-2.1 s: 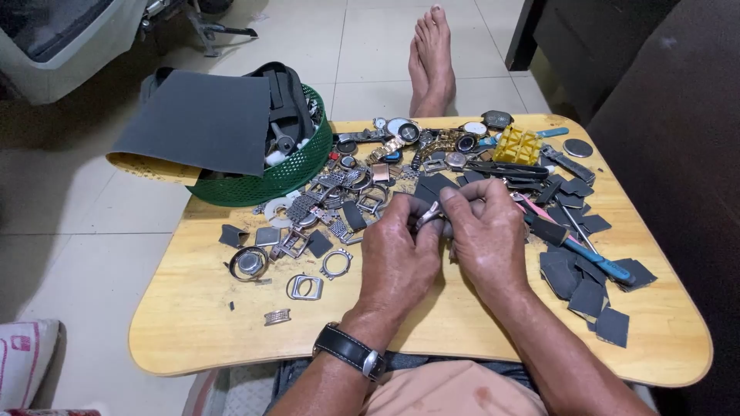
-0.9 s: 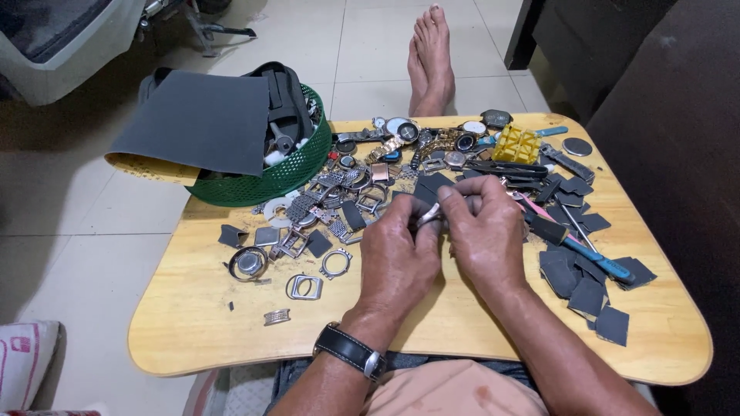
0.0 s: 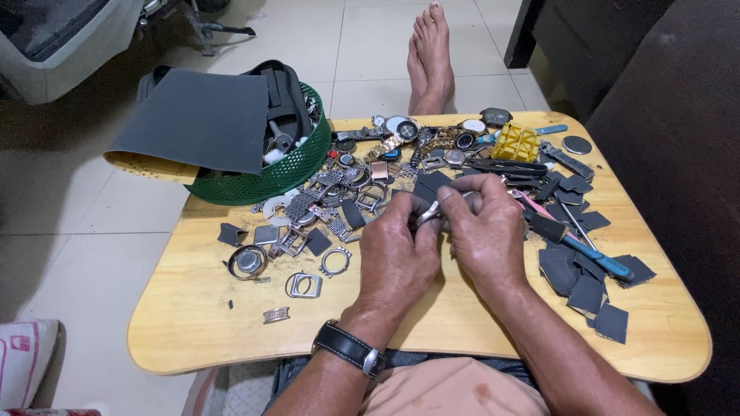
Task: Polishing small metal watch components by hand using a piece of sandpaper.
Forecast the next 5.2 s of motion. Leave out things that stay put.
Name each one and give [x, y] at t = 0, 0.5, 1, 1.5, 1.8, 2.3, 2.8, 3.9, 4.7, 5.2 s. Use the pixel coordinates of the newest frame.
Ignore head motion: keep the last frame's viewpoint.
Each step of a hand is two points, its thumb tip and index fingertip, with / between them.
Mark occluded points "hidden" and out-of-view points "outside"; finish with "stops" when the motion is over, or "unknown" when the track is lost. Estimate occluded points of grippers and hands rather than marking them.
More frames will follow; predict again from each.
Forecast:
small dark sandpaper piece: [444, 208] [439, 208] [442, 206] [447, 207] [447, 207] [448, 207] [439, 208] [448, 205] [460, 200] [450, 206]
right hand: [448, 193]/[456, 187] [441, 198]/[440, 197] [446, 193]/[454, 186] [448, 190]/[446, 189] [450, 190]/[446, 192] [448, 190]/[443, 192] [442, 196]/[440, 196] [451, 190]/[443, 189] [470, 177]/[464, 172] [456, 193]/[457, 186]

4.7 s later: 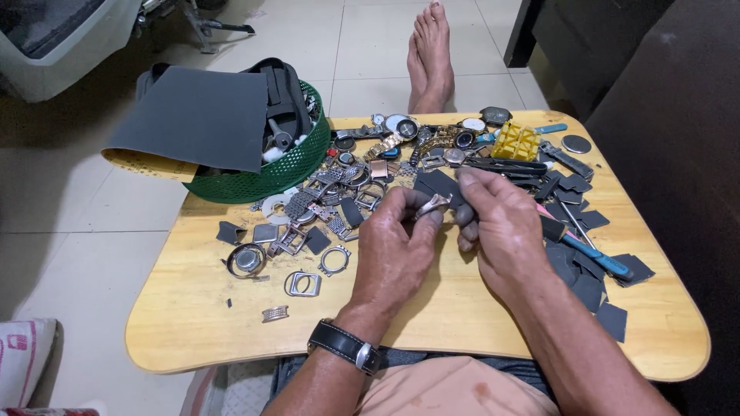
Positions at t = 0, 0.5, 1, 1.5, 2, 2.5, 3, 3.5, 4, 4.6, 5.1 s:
silver metal watch case: [431, 206] [429, 209] [434, 217] [437, 215] [433, 217] [427, 216] [429, 227] [426, 225] [437, 216] [444, 222] [437, 218]
small dark sandpaper piece: [458, 199] [448, 204] [450, 208] [458, 209] [446, 208] [441, 207] [436, 215] [455, 202] [458, 206] [451, 207] [449, 204]
left hand: [435, 218]/[433, 208] [429, 221]/[431, 211] [435, 229]/[439, 219] [443, 226]/[440, 215] [436, 225]/[442, 216] [432, 226]/[434, 220] [440, 235]/[438, 233] [436, 230]/[434, 231] [452, 228]/[442, 221] [449, 235]/[448, 226] [447, 230]/[440, 222]
right hand: [468, 175]/[461, 170] [454, 191]/[455, 185] [456, 195]/[456, 188] [464, 190]/[461, 185] [451, 191]/[450, 188] [444, 192]/[437, 187] [435, 198]/[448, 187] [436, 206]/[454, 183] [457, 190]/[459, 178] [454, 189]/[460, 179] [453, 189]/[455, 175]

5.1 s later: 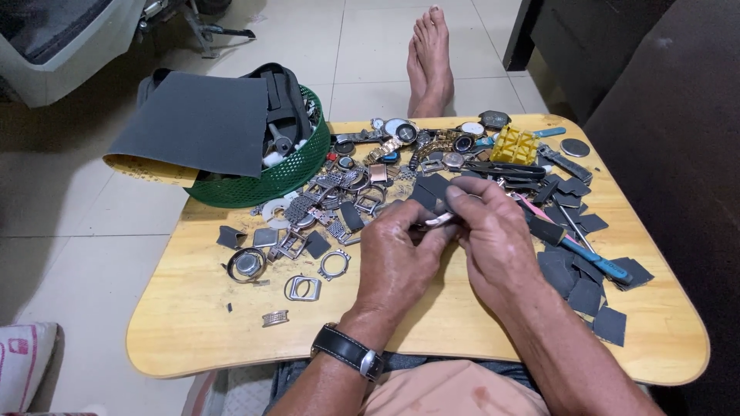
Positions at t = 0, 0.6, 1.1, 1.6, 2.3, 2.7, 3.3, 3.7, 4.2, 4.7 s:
silver metal watch case: [437, 220] [433, 220] [441, 223] [429, 215] [427, 217] [429, 220] [432, 215] [412, 214] [413, 212] [423, 218]
small dark sandpaper piece: [449, 206] [444, 205] [446, 205] [446, 208] [446, 219] [446, 213] [457, 200] [426, 199] [437, 201] [440, 211]
left hand: [447, 232]/[440, 224] [443, 232]/[438, 226] [453, 238]/[444, 229] [443, 228]/[434, 223] [431, 228]/[436, 219] [439, 230]/[442, 219] [442, 226]/[438, 222] [425, 225]/[426, 218] [425, 218]/[428, 213] [433, 228]/[433, 221]
right hand: [453, 191]/[455, 177] [448, 193]/[449, 186] [448, 185]/[459, 177] [448, 193]/[449, 180] [442, 201]/[450, 181] [447, 194]/[453, 182] [468, 179]/[474, 176] [431, 201]/[435, 178] [421, 208]/[434, 195] [443, 199]/[450, 192]

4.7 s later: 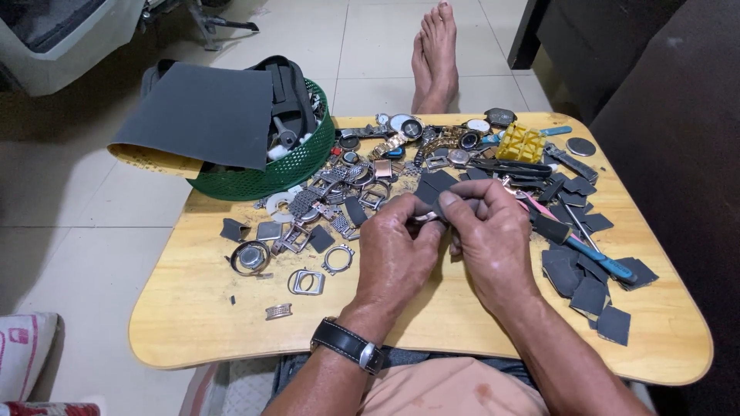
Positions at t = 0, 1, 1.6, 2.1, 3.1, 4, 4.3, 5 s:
right hand: [445, 197]/[452, 191] [464, 187]/[475, 190] [449, 191]/[458, 194] [445, 198]/[459, 203] [461, 195]/[466, 187] [454, 202]/[446, 190] [451, 200]/[455, 198] [469, 193]/[465, 192]

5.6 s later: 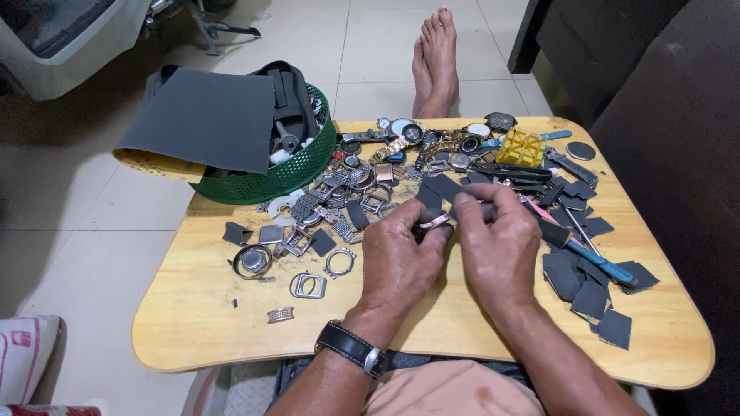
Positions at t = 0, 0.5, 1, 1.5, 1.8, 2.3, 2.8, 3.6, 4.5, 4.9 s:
right hand: [467, 203]/[466, 194] [468, 201]/[467, 192] [482, 189]/[483, 182] [463, 194]/[467, 201] [464, 191]/[468, 199] [456, 198]/[462, 203] [455, 198]/[461, 203] [462, 191]/[465, 199] [461, 202]/[465, 206] [461, 199]/[467, 201]

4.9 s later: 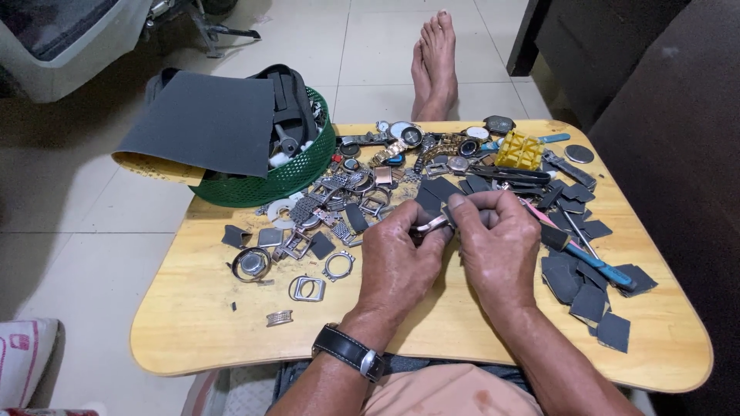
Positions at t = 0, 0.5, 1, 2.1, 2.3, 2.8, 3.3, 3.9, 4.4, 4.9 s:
right hand: [460, 201]/[466, 204] [461, 203]/[465, 207] [458, 203]/[463, 206] [453, 207]/[457, 208] [451, 209]/[454, 205] [453, 212]/[454, 206] [465, 205]/[461, 195] [451, 207]/[450, 197] [453, 212]/[451, 201] [460, 210]/[459, 200]

